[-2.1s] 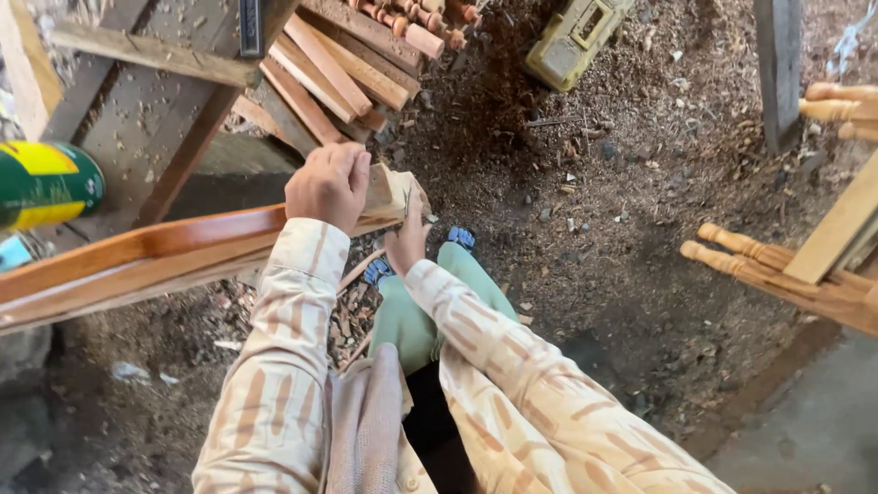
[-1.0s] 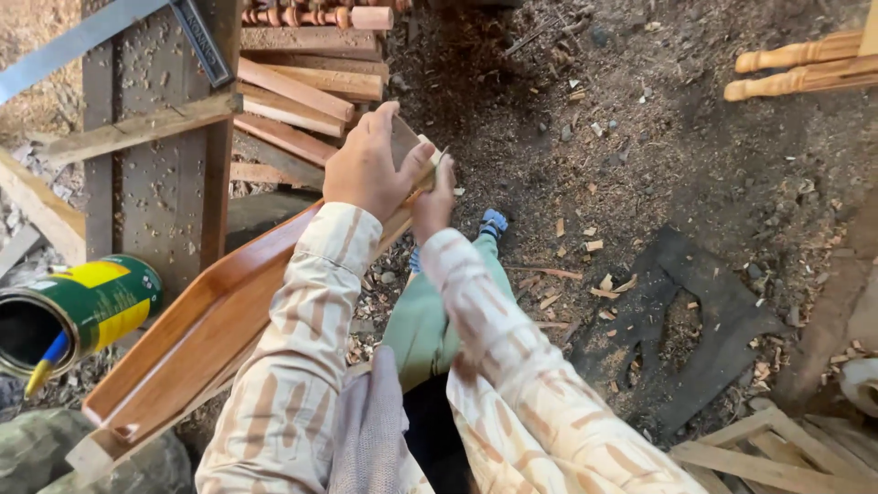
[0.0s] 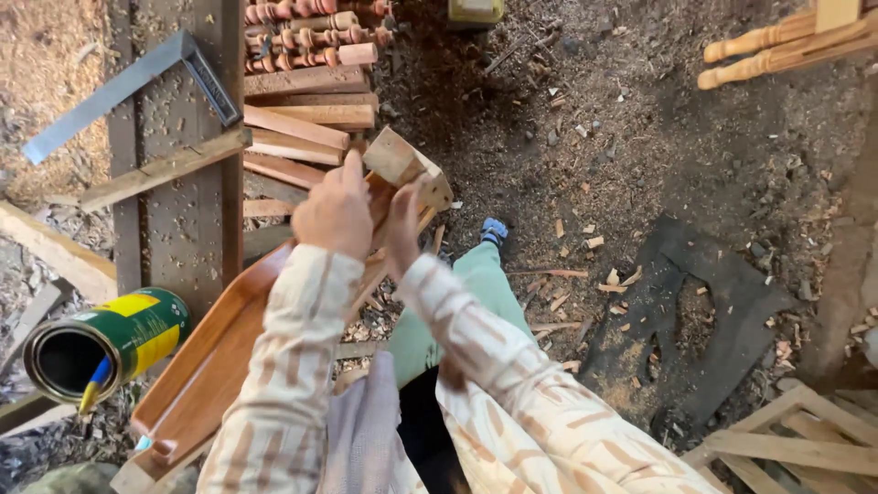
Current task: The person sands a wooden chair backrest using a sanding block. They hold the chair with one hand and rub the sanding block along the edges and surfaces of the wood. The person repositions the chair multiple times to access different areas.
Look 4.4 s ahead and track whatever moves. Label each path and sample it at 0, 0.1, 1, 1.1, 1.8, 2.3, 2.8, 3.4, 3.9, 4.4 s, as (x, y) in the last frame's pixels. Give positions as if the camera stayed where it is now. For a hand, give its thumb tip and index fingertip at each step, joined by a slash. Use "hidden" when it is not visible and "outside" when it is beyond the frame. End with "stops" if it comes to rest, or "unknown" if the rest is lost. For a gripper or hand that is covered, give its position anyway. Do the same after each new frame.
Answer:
varnished wooden chair backrest: (250, 322) (236, 324) (225, 328) (226, 329) (229, 334) (239, 344) (305, 385) (347, 413) (386, 401) (423, 364)
small dark sanding pad: (416, 184) (403, 183) (395, 169) (404, 169) (397, 174) (413, 132) (456, 179) (496, 204) (524, 243) (521, 236)
left hand: (367, 185)/(351, 154) (355, 217)/(324, 206) (343, 239)/(302, 234) (344, 235)/(302, 232) (345, 235)/(304, 227) (313, 225)/(311, 230) (406, 263)/(384, 273) (438, 271)/(412, 331) (484, 263)/(474, 300) (483, 278)/(479, 308)
right hand: (419, 188)/(404, 158) (408, 198)/(406, 163) (392, 178)/(412, 151) (375, 189)/(420, 152) (383, 190)/(402, 148) (426, 155)/(405, 129) (452, 194)/(437, 187) (490, 215)/(478, 213) (534, 225)/(516, 232) (521, 218)/(511, 232)

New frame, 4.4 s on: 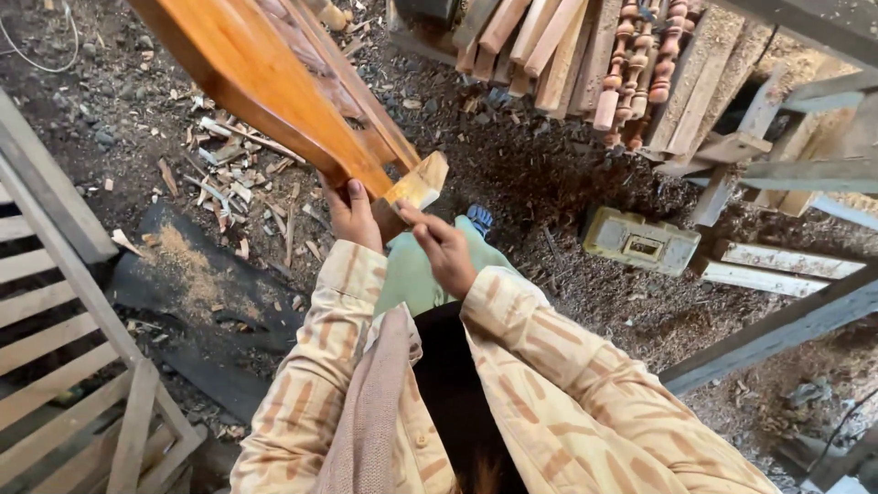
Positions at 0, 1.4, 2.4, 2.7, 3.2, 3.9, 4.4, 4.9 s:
varnished wooden chair backrest: (272, 80) (258, 81) (271, 87) (276, 92) (284, 90) (292, 86) (280, 75) (282, 79)
small dark sanding pad: (395, 220) (385, 214) hidden hidden hidden hidden (407, 172) (401, 184)
left hand: (359, 174)/(326, 162) (350, 190)/(312, 181) (358, 187)/(321, 176) (359, 185)/(320, 173) (365, 183)/(324, 171) (374, 179)/(332, 165) stops
right hand: (413, 223)/(401, 211) (402, 214)/(386, 208) (424, 184)/(400, 169) (422, 183)/(402, 164) (416, 173)/(404, 189) (420, 170)/(402, 186) (427, 163)/(406, 180) (413, 182)/(390, 179)

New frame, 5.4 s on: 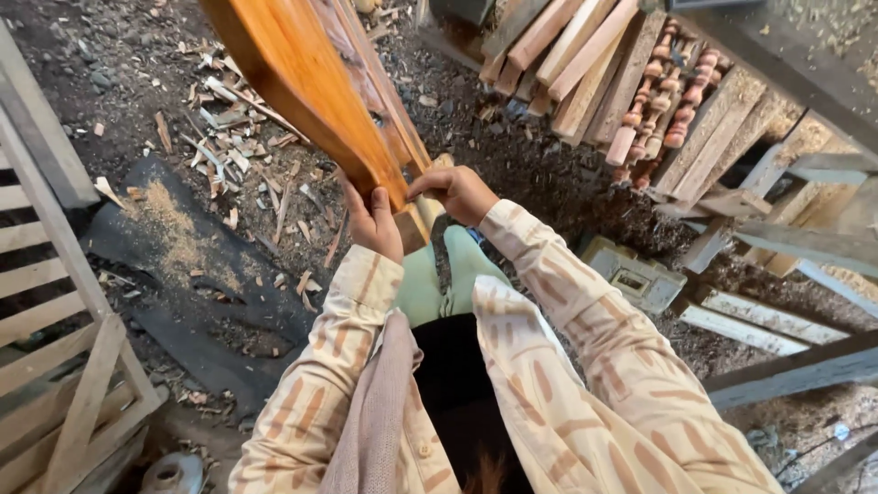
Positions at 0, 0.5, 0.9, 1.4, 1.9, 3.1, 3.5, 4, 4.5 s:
small dark sanding pad: (412, 200) (406, 227) (416, 229) (408, 229) (425, 219) (452, 191) (461, 189) (467, 205) (453, 196)
right hand: (420, 199)/(401, 201) (418, 216)/(397, 207) (426, 225)/(404, 204) (427, 231)/(405, 210) (433, 234)/(416, 209) (446, 215)/(431, 187) (449, 219)/(437, 188) (457, 224)/(447, 194) (453, 227)/(440, 196)

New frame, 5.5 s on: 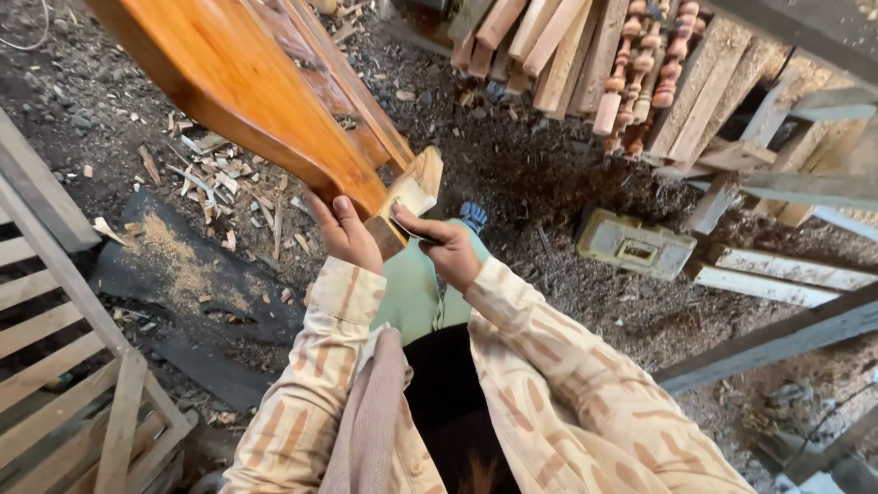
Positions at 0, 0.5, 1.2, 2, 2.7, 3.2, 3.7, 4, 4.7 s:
varnished wooden chair backrest: (244, 80) (247, 83) (237, 71) (233, 71) (242, 78) (238, 60) (239, 76) stops
small dark sanding pad: (409, 228) (439, 196) (400, 225) (418, 196) (420, 214) (400, 235) (422, 194) (408, 217) (389, 241)
right hand: (420, 244)/(397, 214) (450, 213)/(430, 184) (414, 259)/(396, 212) (424, 239)/(410, 194) (424, 243)/(405, 215) (419, 255)/(397, 224) (423, 225)/(404, 202) (419, 232)/(394, 209) (424, 253)/(389, 221)

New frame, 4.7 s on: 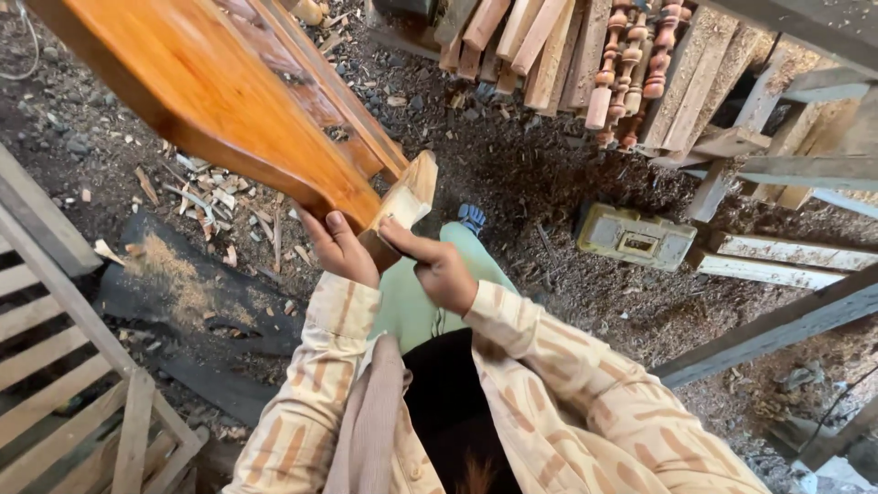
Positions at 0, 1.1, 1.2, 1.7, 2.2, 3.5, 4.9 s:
varnished wooden chair backrest: (219, 89) (236, 105) (242, 101) (237, 98) (237, 93) (232, 85) (237, 103)
small dark sanding pad: (386, 246) (411, 233) (412, 233) (405, 245) (412, 236) (399, 222) (404, 244)
right hand: (421, 255)/(384, 225) (411, 237)/(391, 207) (416, 240)/(395, 214) (418, 271)/(397, 247) (423, 237)/(408, 227) (406, 238)/(384, 223) (417, 263)/(394, 237)

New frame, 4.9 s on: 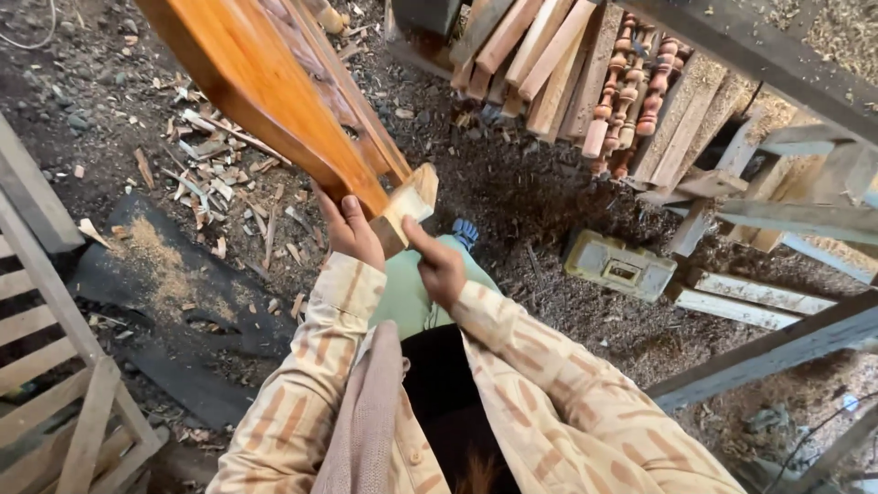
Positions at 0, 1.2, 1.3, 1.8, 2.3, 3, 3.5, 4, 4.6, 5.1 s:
varnished wooden chair backrest: (272, 80) (262, 82) (260, 87) (256, 92) (258, 102) (260, 95) (266, 90) (268, 90) (264, 85) (265, 93)
small dark sanding pad: (412, 233) (407, 204) (416, 201) (400, 207) (403, 193) (400, 189) (409, 190) (397, 180) (399, 186) (396, 189)
left hand: (346, 193)/(312, 175) (339, 201)/(305, 182) (339, 201)/(305, 182) (335, 202)/(303, 186) (331, 202)/(299, 184) (337, 203)/(302, 185) (341, 200)/(307, 180) (345, 197)/(311, 177) (339, 203)/(306, 184) (339, 206)/(306, 185)
right hand: (420, 254)/(404, 224) (425, 216)/(404, 192) (420, 224)/(398, 199) (420, 201)/(387, 185) (422, 184)/(393, 185) (423, 182)/(393, 182) (425, 182)/(401, 188) (412, 175)/(386, 184) (416, 178)/(388, 194) (412, 181)/(385, 196)

